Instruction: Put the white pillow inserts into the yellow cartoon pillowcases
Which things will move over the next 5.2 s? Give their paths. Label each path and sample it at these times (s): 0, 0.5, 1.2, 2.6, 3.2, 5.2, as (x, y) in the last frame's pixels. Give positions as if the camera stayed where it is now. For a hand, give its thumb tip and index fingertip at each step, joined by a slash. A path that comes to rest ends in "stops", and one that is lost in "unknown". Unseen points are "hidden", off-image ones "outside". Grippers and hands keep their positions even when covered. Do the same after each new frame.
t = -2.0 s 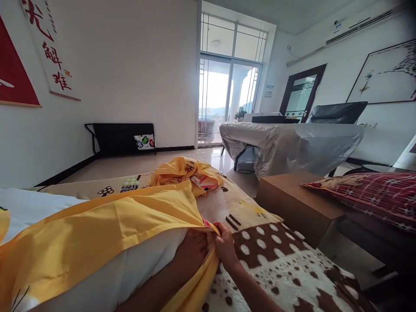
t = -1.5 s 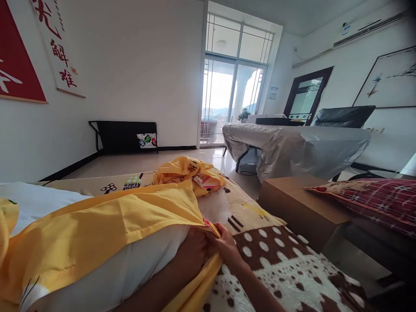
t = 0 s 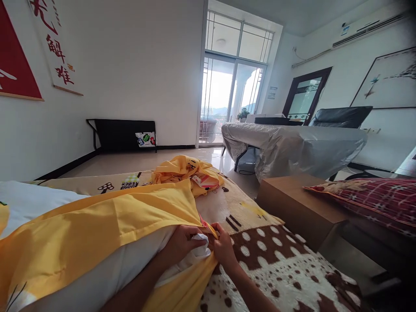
yellow cartoon pillowcase: (107, 228) (109, 226) (107, 228) (109, 230) (110, 227) (143, 270)
white pillow insert: (114, 273) (116, 269) (115, 270) (116, 275) (117, 271) (30, 278)
left hand: (207, 242)/(209, 241) (201, 243)/(202, 245) (206, 242)/(202, 241) (211, 242)/(214, 243) (207, 242)/(207, 242) (125, 293)/(144, 270)
right hand: (208, 234)/(208, 231) (206, 231)/(207, 232) (205, 233)/(205, 232) (215, 234)/(216, 231) (209, 249)/(204, 247) (226, 227)/(222, 232)

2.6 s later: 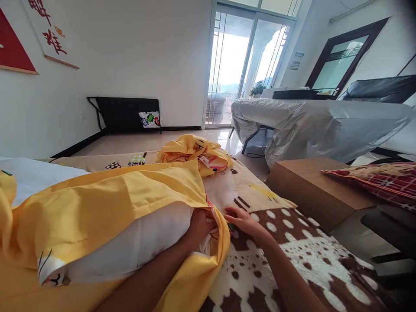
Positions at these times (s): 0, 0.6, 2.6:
yellow cartoon pillowcase: (117, 206) (117, 204) (152, 249)
white pillow insert: (127, 246) (128, 243) (22, 260)
left hand: (220, 221)/(222, 222) (215, 221)/(215, 221) (132, 275)/(152, 251)
right hand: (224, 214)/(224, 211) (218, 228)/(212, 225) (239, 209)/(233, 213)

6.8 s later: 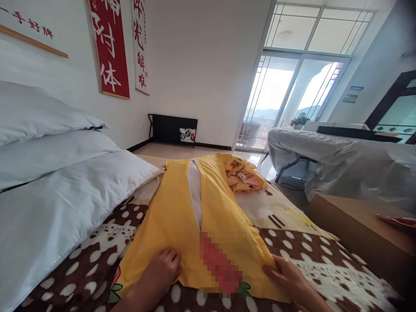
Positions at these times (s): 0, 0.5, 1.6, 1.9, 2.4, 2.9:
left hand: (174, 265)/(178, 268) (172, 270)/(173, 280) (193, 269)/(195, 268) (192, 272)/(198, 270) (190, 273)/(193, 277) (155, 290)/(165, 279)
right hand: (262, 263)/(269, 269) (215, 271)/(214, 276) (215, 268)/(215, 274) (211, 275)/(207, 272) (213, 275)/(211, 275) (258, 294)/(243, 288)

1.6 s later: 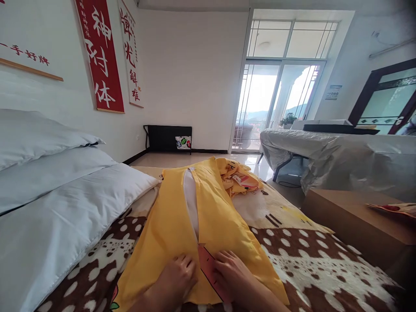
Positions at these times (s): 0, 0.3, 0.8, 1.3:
left hand: (193, 276)/(196, 275) (193, 278)/(198, 276) (190, 279)/(194, 283) (157, 301)/(166, 289)
right hand: (215, 273)/(215, 278) (211, 280)/(208, 277) (214, 279)/(212, 280) (258, 294)/(243, 289)

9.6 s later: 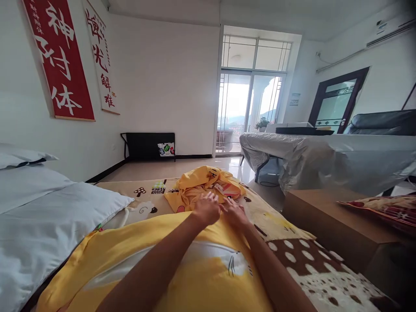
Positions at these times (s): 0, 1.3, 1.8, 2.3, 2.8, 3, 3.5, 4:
yellow cartoon pillowcase: (172, 264) (174, 242) (176, 235) stops
left hand: (215, 209)/(215, 202) (224, 242)/(224, 228) stops
right hand: (220, 212)/(218, 207) (236, 216)/(238, 220) (235, 217)/(232, 220) (238, 211)/(235, 216) (237, 214)/(232, 213) (234, 214)/(234, 213) (239, 212)/(239, 212) (239, 214)/(241, 213)

